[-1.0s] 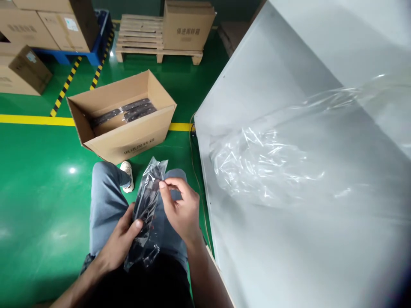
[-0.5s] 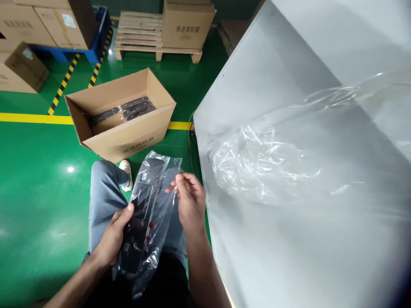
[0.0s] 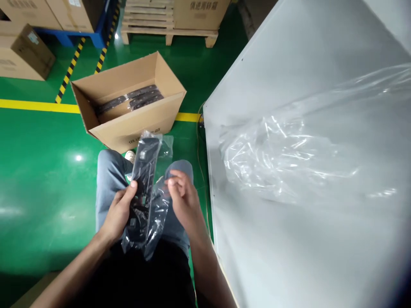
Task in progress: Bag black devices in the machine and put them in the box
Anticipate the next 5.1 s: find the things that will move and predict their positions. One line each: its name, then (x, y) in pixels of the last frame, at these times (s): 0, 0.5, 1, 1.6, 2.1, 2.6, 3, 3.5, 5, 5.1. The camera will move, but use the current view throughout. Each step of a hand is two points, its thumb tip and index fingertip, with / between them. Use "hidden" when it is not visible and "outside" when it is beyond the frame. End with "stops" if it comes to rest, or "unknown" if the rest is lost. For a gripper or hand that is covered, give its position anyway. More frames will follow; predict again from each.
black device in clear plastic bag: (141, 193) (126, 180) (124, 190) (141, 220) (145, 209) (138, 206) (142, 200) (140, 198) (115, 174) (117, 174)
left hand: (135, 179)/(143, 187) (119, 166)/(127, 175) (119, 166)/(129, 179) (141, 188)/(147, 198) (146, 193)/(156, 191) (132, 190)/(153, 199) (132, 187)/(151, 196) (145, 196)/(143, 190) (115, 166)/(117, 169) (115, 164)/(119, 167)
right hand: (167, 177)/(170, 171) (152, 198)/(151, 205) (158, 208)/(154, 206) (182, 155)/(178, 166) (197, 157)/(185, 168) (199, 157)/(193, 167) (205, 157)/(195, 163) (203, 159)/(194, 168) (166, 204)/(164, 203) (164, 202)/(164, 196)

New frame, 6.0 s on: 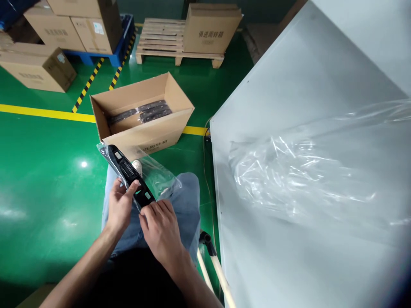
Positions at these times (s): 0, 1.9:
right hand: (144, 210)/(142, 216) (110, 191)/(105, 187)

